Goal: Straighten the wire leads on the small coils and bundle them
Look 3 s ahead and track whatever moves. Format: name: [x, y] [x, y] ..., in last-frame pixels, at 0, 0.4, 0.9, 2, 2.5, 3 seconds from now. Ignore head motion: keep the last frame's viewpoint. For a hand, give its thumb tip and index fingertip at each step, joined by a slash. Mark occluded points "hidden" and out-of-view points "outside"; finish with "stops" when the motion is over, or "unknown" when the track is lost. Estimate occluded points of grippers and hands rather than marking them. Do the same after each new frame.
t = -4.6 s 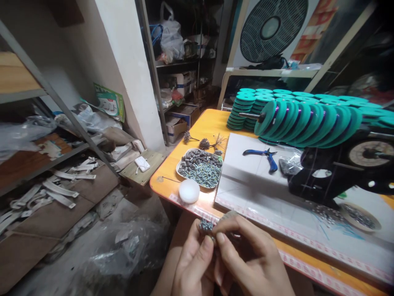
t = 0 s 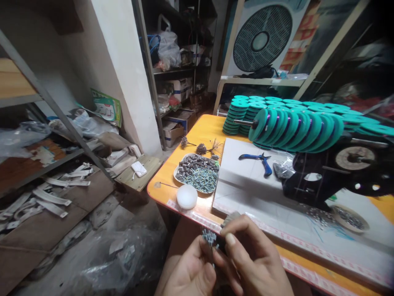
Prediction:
bundle of small blue-green coils with wire leads: [210, 238] [204, 244] [196, 237] [194, 240] hidden hidden
left hand: [216, 267]/[225, 261] [219, 257]/[221, 242] [208, 243]/[198, 234] [209, 251]/[192, 237] unknown
right hand: [223, 231]/[225, 244] [224, 237]/[227, 254] [220, 235]/[222, 248] [215, 238]/[218, 253] [218, 246]/[219, 261] [213, 244]/[213, 255]

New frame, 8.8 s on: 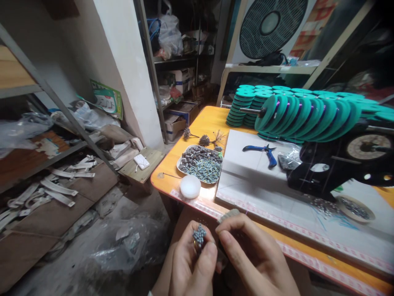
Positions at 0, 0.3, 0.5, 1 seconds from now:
right hand: [219, 236]/[219, 248] [221, 230]/[221, 244] [220, 232]/[219, 243] [219, 240]/[215, 240]

